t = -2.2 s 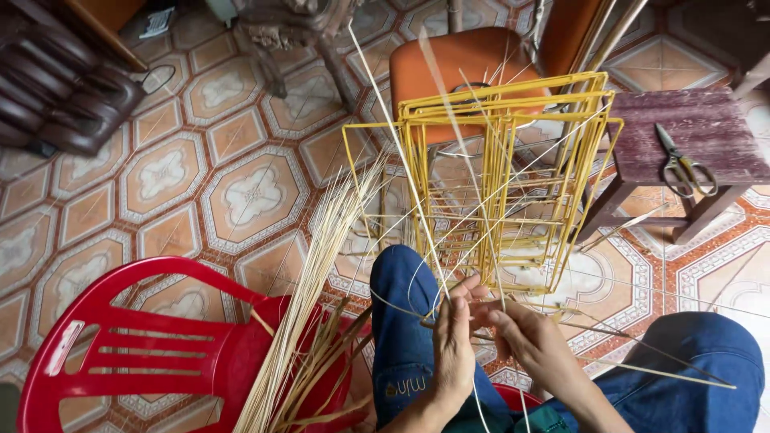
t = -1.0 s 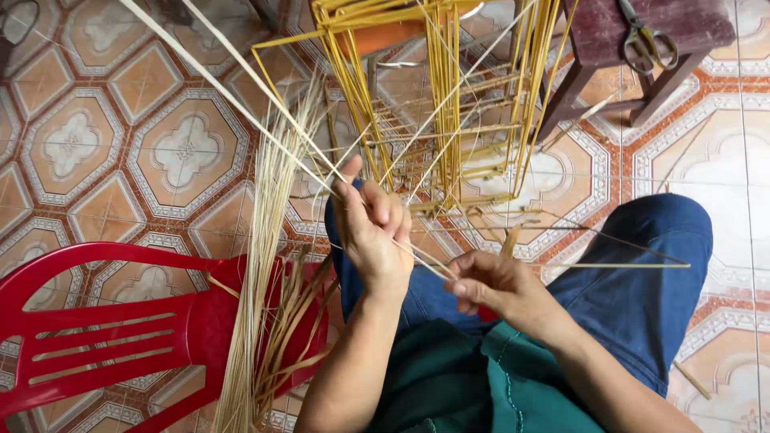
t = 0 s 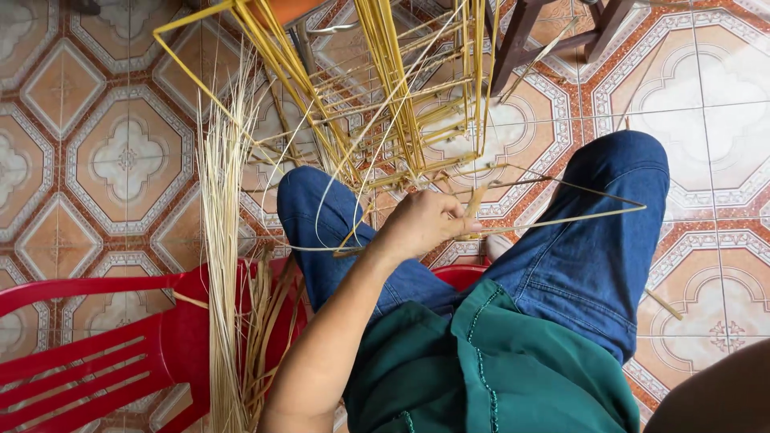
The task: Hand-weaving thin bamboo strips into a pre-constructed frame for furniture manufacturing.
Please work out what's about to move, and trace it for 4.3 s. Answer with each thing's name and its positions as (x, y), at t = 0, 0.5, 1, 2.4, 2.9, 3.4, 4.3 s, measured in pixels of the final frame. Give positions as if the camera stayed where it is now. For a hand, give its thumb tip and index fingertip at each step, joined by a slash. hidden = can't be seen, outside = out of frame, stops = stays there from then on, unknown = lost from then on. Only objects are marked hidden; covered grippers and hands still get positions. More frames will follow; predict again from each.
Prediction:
long thin pale bamboo strip: (389, 148) (450, 129) (413, 143) (411, 208) (413, 215) (414, 217) (407, 216)
flat tan fiber wrapping strip: (476, 198) (465, 166) (508, 159) (475, 193) (461, 247) (462, 251) (479, 248)
left hand: (477, 228)/(455, 233) (472, 198)/(486, 194) (499, 196)/(503, 184) (457, 237)/(460, 221) (461, 236)/(453, 233) (459, 239)/(453, 231) (469, 233)/(464, 226)

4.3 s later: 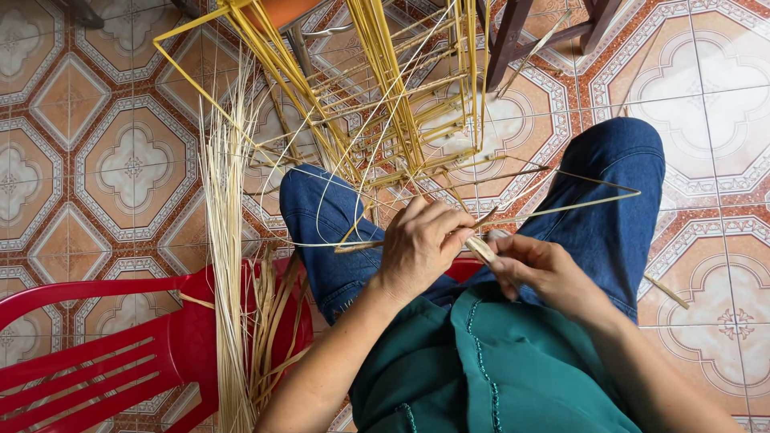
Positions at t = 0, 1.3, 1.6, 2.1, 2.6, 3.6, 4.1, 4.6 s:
long thin pale bamboo strip: (409, 216) (393, 223) (390, 222) (372, 226) (373, 225) (374, 221) (374, 224) (373, 227)
flat tan fiber wrapping strip: (481, 249) (465, 257) (467, 253) (509, 248) (484, 204) (491, 250) (492, 254) (491, 194)
left hand: (470, 233)/(466, 226) (471, 240)/(461, 237) (465, 237)/(464, 240) (469, 245)/(475, 223) (472, 217)/(465, 220) (485, 231)/(482, 223) (485, 231)/(485, 224) (487, 222)/(475, 226)
right hand: (497, 261)/(490, 262) (523, 199)/(517, 191) (476, 266)/(473, 248) (530, 243)/(528, 268) (531, 235)/(515, 241) (492, 266)/(485, 280) (496, 273)/(493, 294) (664, 131)/(584, 128)

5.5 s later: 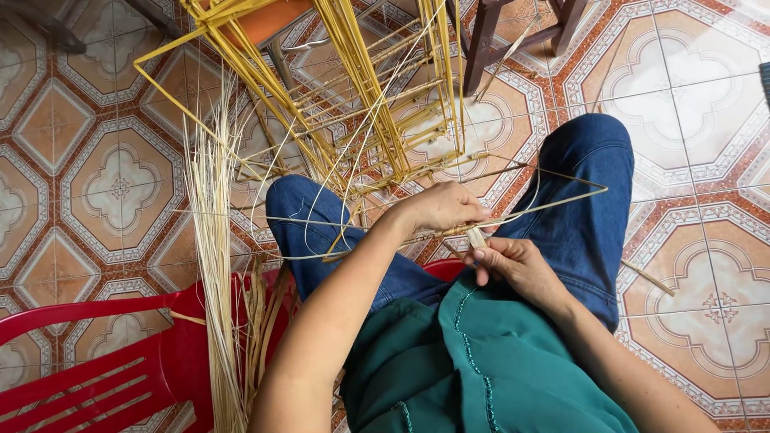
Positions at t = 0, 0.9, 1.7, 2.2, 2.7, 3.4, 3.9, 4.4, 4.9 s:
flat tan fiber wrapping strip: (478, 241) (506, 244) (485, 231) (512, 229) (480, 200) (506, 251) (529, 258) (509, 255) (520, 264)
left hand: (488, 214)/(484, 223) (458, 215)/(463, 221) (474, 212)/(472, 221) (459, 207)/(427, 142) (481, 234)/(477, 222) (488, 228)/(477, 232) (487, 224)/(477, 224) (487, 225)/(475, 228) (494, 226)/(481, 225)
right hand: (480, 252)/(469, 263) (535, 251)/(522, 274) (494, 242)/(484, 237) (539, 239)/(542, 226) (481, 189)/(483, 187) (515, 259)/(508, 242) (567, 278)/(553, 288) (514, 248)/(505, 243) (517, 244)/(505, 257)

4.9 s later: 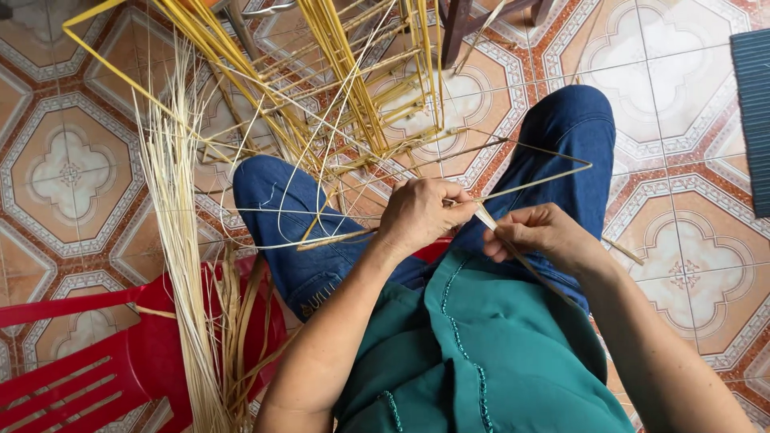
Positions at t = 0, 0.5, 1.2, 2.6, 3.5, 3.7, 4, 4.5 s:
flat tan fiber wrapping strip: (505, 243) (527, 253) (526, 264) (518, 261) (512, 259) stops
left hand: (478, 206)/(465, 205) (462, 206)/(453, 177) (528, 259)/(522, 271) (496, 235)/(497, 245) (504, 248)/(496, 256) (501, 245)/(498, 254) (496, 240)/(494, 248) (494, 239)/(492, 250)
right hand: (502, 223)/(490, 237) (569, 279)/(557, 282) (568, 286)/(552, 296) (518, 239)/(512, 254) (513, 239)/(512, 253) (515, 239)/(512, 252) (512, 243)/(508, 253) (505, 247)/(507, 260)

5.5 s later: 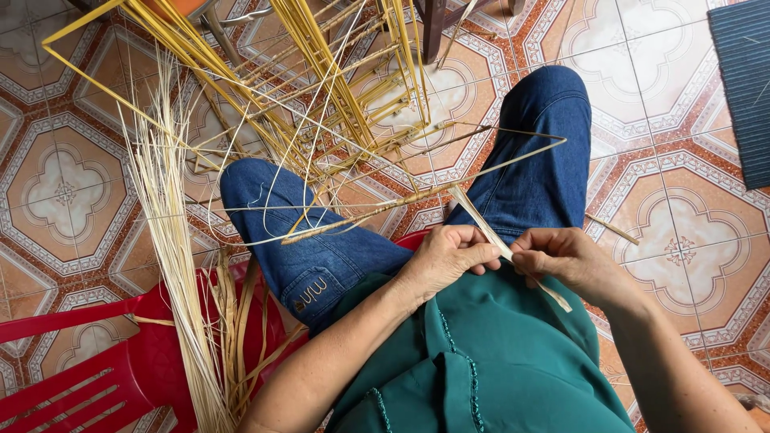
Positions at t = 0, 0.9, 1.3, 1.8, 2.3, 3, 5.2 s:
rectangular wire frame partly wrapped in fiber: (421, 174) (421, 174) (421, 174) (421, 174) (421, 174) (436, 181) (430, 192)
flat tan fiber wrapping strip: (505, 251) (489, 245) (489, 245) (489, 248) (488, 249) (460, 241) (487, 243)
left hand: (498, 250)/(498, 253) (476, 215)/(475, 227) (475, 220)/(473, 229) (487, 235)/(479, 238) (480, 235)/(482, 238) (483, 211)/(481, 198) (359, 262)/(362, 246)
right hand: (517, 255)/(516, 267) (490, 228)/(491, 232) (495, 221)/(496, 234) (498, 228)/(495, 235) (491, 212)/(486, 228) (535, 217)/(527, 220) (623, 121)/(616, 132)

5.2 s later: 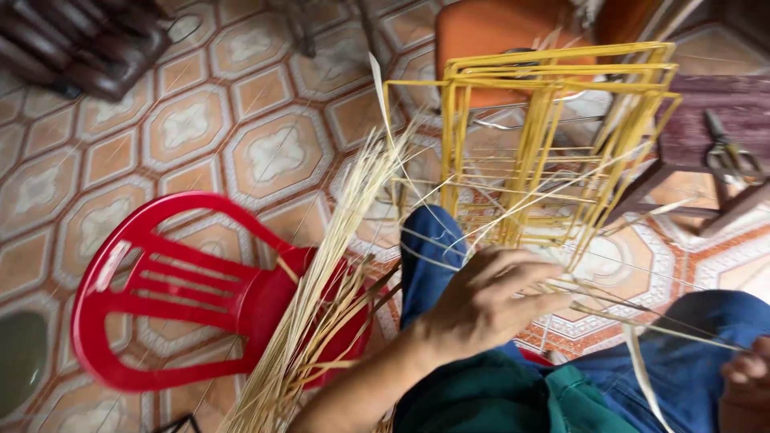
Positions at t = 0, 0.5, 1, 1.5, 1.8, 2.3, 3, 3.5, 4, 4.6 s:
rectangular wire frame partly wrapped in fiber: (596, 310) (596, 310) (596, 310) (596, 310) (596, 310) (596, 310) (586, 302) (589, 303) (593, 302) (580, 304)
flat tan fiber wrapping strip: (644, 379) (644, 379) (644, 379) (644, 379) (644, 379) (644, 379) (644, 379) (630, 365) (716, 362) (649, 301)
long thin pale bamboo strip: (415, 192) (532, 370) (547, 256) (509, 209) (558, 226) (648, 327) (609, 327) stops
left hand: (554, 316)/(572, 305) (484, 252)/(512, 252) (540, 267)/(567, 258) (528, 204)/(560, 213) (593, 223)/(624, 216) (638, 346)/(645, 334) (597, 324)/(602, 319) (590, 323)/(601, 316) (607, 341)/(606, 327) (618, 326)/(594, 321)
right hand: outside (672, 349)/(632, 341) (557, 323)/(539, 329) (611, 349)/(612, 352) outside outside (643, 343)/(651, 330) (615, 386)/(625, 345) (676, 342)/(671, 340) (615, 356)/(638, 316)

